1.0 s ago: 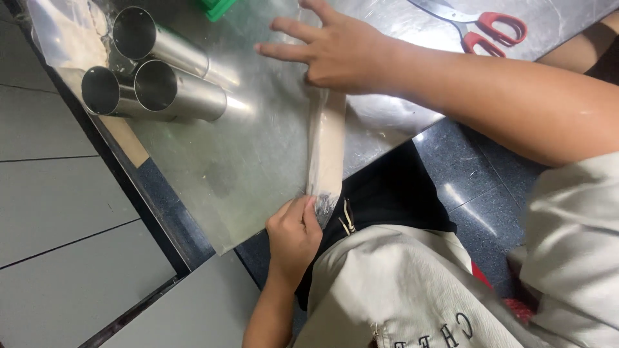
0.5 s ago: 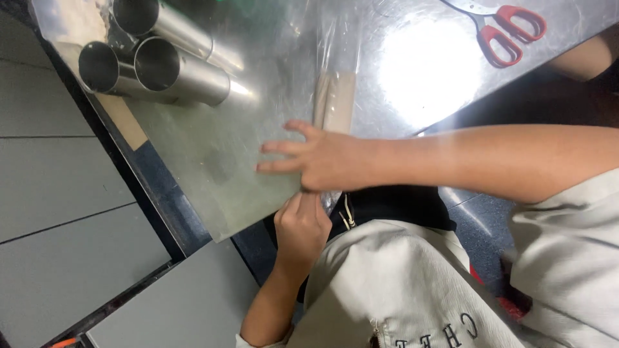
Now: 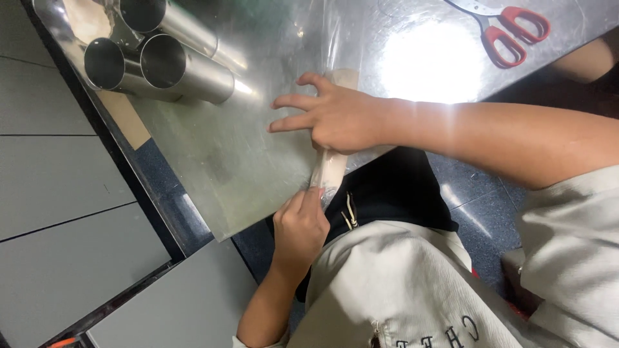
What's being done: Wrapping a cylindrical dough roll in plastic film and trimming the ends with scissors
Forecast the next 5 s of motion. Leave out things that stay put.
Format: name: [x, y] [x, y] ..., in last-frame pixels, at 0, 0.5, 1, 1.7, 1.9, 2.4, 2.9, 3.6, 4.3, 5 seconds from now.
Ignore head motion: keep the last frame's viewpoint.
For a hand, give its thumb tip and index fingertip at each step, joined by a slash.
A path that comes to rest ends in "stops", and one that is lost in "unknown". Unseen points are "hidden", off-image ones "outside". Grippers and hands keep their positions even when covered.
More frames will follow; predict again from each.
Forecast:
beige dough roll in clear plastic film: [336, 132] [334, 133] [331, 129] [335, 120] [333, 117] [331, 126] [333, 122] [343, 124] stops
left hand: [320, 191]/[317, 191] [313, 191]/[314, 196] [311, 190]/[315, 197] [304, 189]/[310, 193] [303, 187]/[306, 191] [326, 161]/[302, 139] [308, 167]/[309, 171] [334, 189]/[332, 188] [334, 199]/[334, 202] [326, 190]/[332, 198]
right hand: [313, 142]/[321, 145] [319, 130]/[334, 125] [320, 111]/[320, 114] [328, 54]/[330, 66] [337, 37]/[335, 49] [350, 66]/[330, 32] [324, 210]/[334, 200] [347, 219]/[362, 202] [359, 202]/[362, 218] [364, 196]/[364, 204]

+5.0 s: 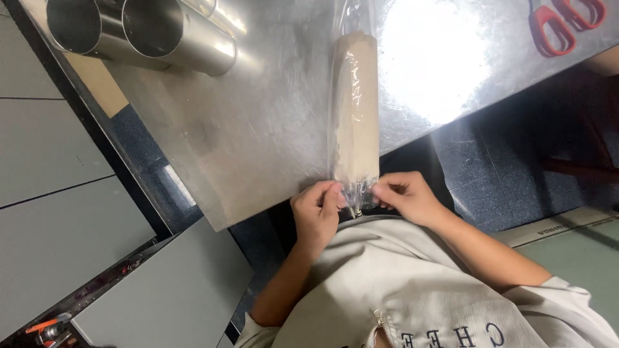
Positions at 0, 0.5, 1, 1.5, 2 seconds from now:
left hand: [335, 182]/[341, 190] [341, 186]/[338, 184] [351, 171]/[333, 151] [345, 165]/[349, 166] [354, 169]/[357, 179]
right hand: [373, 188]/[372, 196] [370, 200]/[383, 200] [313, 92]/[304, 88] [355, 63]/[368, 73] [357, 60]/[374, 65]

